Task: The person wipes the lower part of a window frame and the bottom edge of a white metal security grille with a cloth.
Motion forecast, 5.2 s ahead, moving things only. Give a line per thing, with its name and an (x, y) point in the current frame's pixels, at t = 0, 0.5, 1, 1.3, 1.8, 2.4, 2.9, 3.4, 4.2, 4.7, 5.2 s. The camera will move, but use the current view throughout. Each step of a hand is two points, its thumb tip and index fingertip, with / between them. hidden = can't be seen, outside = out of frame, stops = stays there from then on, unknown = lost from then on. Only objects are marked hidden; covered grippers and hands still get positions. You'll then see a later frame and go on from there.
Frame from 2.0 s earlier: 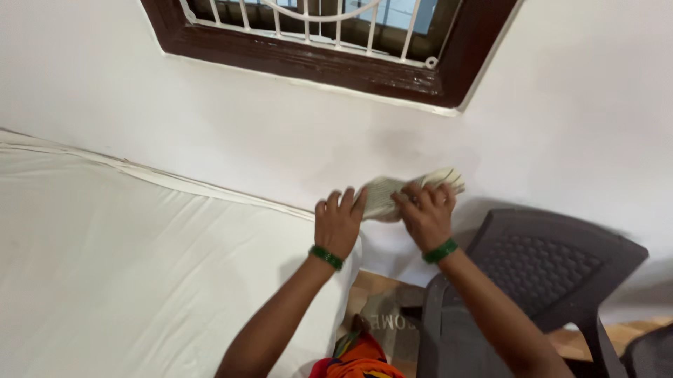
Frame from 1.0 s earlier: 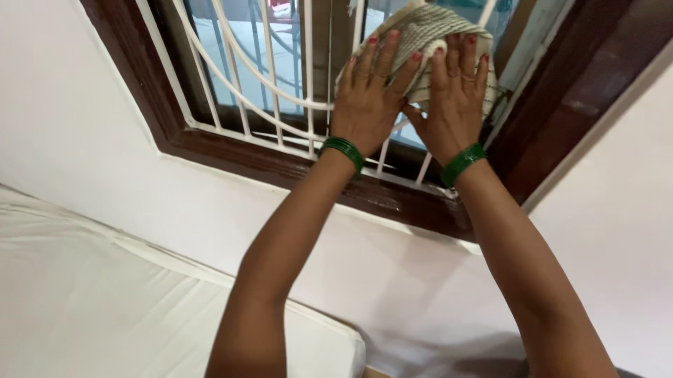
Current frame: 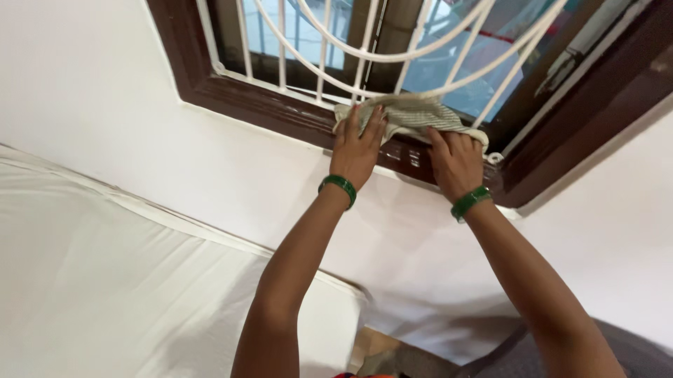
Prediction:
striped off-white cleaning cloth: (412, 113) (407, 82) (379, 35) (373, 39) (339, 97) outside (261, 43) (214, 26) (215, 80) (278, 107) (380, 143)
left hand: (369, 144)/(385, 117) (353, 109)/(362, 72) (355, 57)/(360, 36) (357, 60)/(361, 42) (307, 116)/(312, 97) (231, 9)/outside (228, 77)/(223, 48) (175, 58)/(172, 17) (186, 121)/(173, 86) (259, 143)/(256, 109) (351, 171)/(358, 143)
right hand: (434, 150)/(427, 126) (417, 96)/(415, 94) (393, 51)/(378, 39) (389, 69)/(376, 55) (355, 117)/(334, 108) outside (263, 61)/(241, 40) (239, 52)/(210, 36) (223, 92)/(208, 86) (297, 115)/(286, 111) (407, 159)/(395, 151)

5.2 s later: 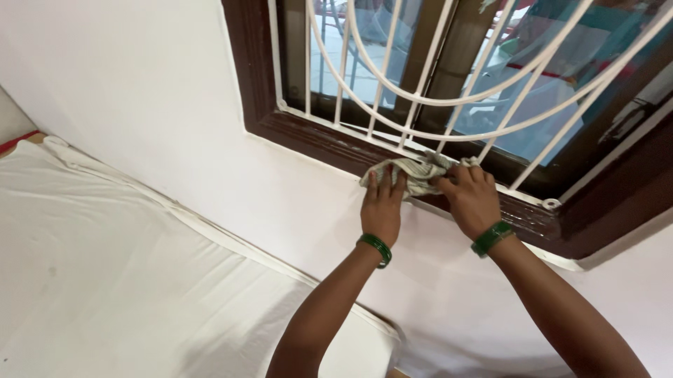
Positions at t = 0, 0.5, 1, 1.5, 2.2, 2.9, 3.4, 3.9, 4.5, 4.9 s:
striped off-white cleaning cloth: (421, 173) (478, 101) (459, 125) (453, 170) (549, 90) (483, 158) (505, 199) (637, 96) (520, 186) (508, 205)
left hand: (390, 198)/(399, 171) (427, 119)/(446, 89) (415, 146)/(425, 137) (412, 183)/(426, 168) (504, 101)/(523, 80) (451, 166)/(462, 154) (461, 204)/(477, 190) (554, 103)/(588, 82) (478, 183)/(483, 175) (470, 211)/(474, 201)
right hand: (446, 190)/(435, 182) (509, 120)/(493, 106) (477, 142)/(466, 135) (473, 198)/(458, 187) (575, 110)/(564, 102) (509, 185)/(494, 176) (531, 228)/(517, 221) outside/(663, 117) (535, 204)/(530, 196) (530, 240)/(525, 229)

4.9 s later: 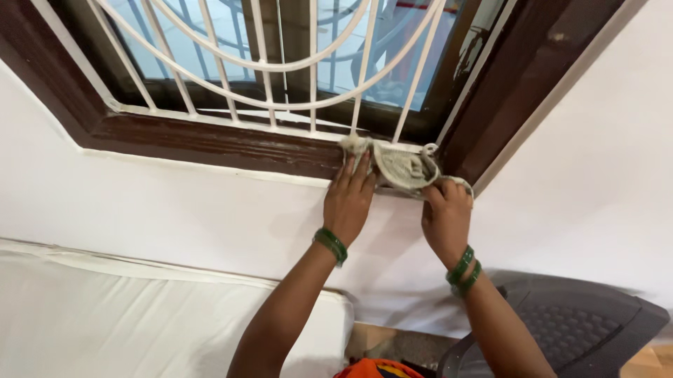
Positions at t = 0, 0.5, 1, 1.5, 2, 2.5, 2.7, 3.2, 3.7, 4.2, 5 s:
striped off-white cleaning cloth: (403, 169) (453, 64) (423, 139) (409, 167) (330, 158) (263, 140) (250, 137) (296, 166) (423, 114) (433, 62) (401, 190)
left hand: (368, 185)/(369, 173) (388, 92)/(396, 69) (376, 155)/(384, 141) (368, 184)/(373, 168) (294, 177)/(296, 163) (238, 154)/(236, 139) (229, 155)/(226, 137) (265, 185)/(265, 169) (359, 125)/(364, 107) (352, 81)/(364, 64) (364, 208)/(374, 195)
right hand: (431, 200)/(423, 190) (514, 74)/(491, 70) (455, 145)/(443, 144) (435, 202)/(431, 190) (363, 184)/(351, 175) (290, 165)/(277, 153) (274, 163)/(259, 151) (330, 192)/(318, 182) (465, 127)/(455, 111) (474, 84)/(478, 59) (446, 220)/(448, 208)

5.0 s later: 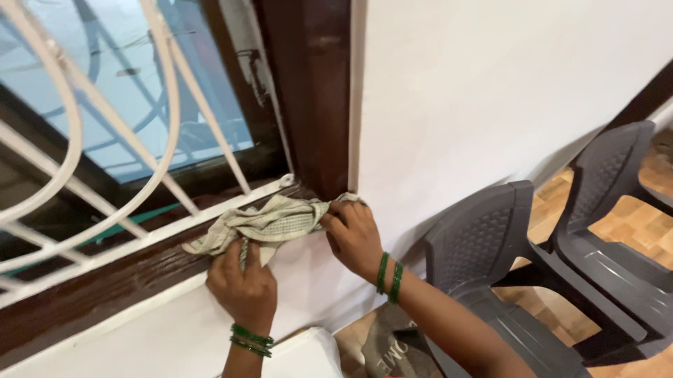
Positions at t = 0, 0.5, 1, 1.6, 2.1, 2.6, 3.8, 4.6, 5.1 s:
striped off-white cleaning cloth: (273, 222) (239, 126) (243, 122) (269, 216) (174, 199) (125, 116) (110, 218) (91, 210) (136, 269)
left hand: (251, 257)/(252, 240) (177, 159)/(180, 141) (226, 156)/(235, 130) (253, 247)/(255, 219) (162, 229)/(128, 197) (121, 165)/(86, 120) (116, 249)/(71, 220) (88, 238)/(56, 222) (134, 310)/(109, 290)
right hand: (327, 226)/(321, 216) (290, 142)/(269, 122) (288, 124)/(277, 114) (311, 218)/(296, 210) (230, 193)/(193, 190) (169, 108)/(135, 109) (189, 204)/(152, 202) (150, 216)/(111, 217) (188, 270)/(155, 271)

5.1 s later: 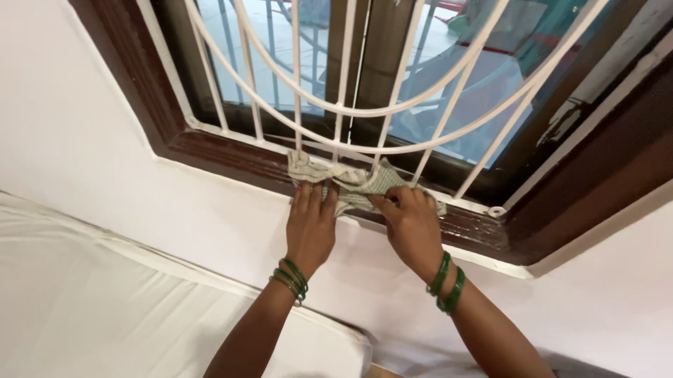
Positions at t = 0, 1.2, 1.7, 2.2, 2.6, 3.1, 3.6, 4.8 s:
striped off-white cleaning cloth: (357, 187) (220, 150) (298, 180) (396, 195) (461, 71) (419, 125) (409, 209) (389, 158)
left hand: (331, 212)/(330, 189) (202, 170)/(189, 148) (280, 200)/(272, 175) (372, 207)/(376, 183) (418, 94)/(441, 52) (382, 144)/(400, 114) (383, 227)/(390, 204) (358, 181)/(368, 157)
right hand: (390, 214)/(372, 197) (236, 177)/(225, 162) (329, 206)/(313, 188) (442, 225)/(426, 205) (529, 91)/(517, 80) (478, 165)/(465, 148) (456, 234)/(440, 219) (423, 175)/(413, 166)

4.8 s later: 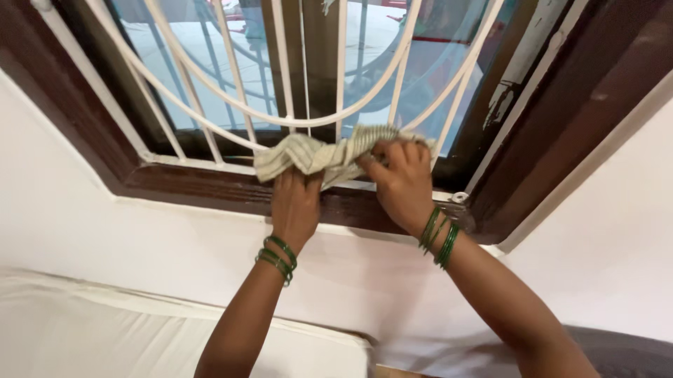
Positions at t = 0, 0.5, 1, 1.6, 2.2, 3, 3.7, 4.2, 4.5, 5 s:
striped off-white cleaning cloth: (339, 155) (294, 149) (264, 69) (288, 165) (324, 149) (345, 161) (380, 163) (378, 142) (373, 162) (362, 205)
left hand: (315, 183)/(320, 158) (277, 168)/(275, 141) (251, 97)/(240, 63) (269, 195)/(269, 180) (305, 170)/(305, 141) (324, 188)/(333, 164) (361, 191)/(363, 177) (373, 162)/(374, 147) (359, 184)/(367, 170) (335, 228)/(339, 215)
right hand: (372, 166)/(361, 159) (354, 163)/(331, 149) (314, 80)/(287, 58) (315, 180)/(302, 167) (384, 155)/(365, 143) (400, 181)/(387, 173) (447, 177)/(433, 167) (440, 158)/(429, 142) (432, 189)/(417, 175) (398, 223)/(392, 216)

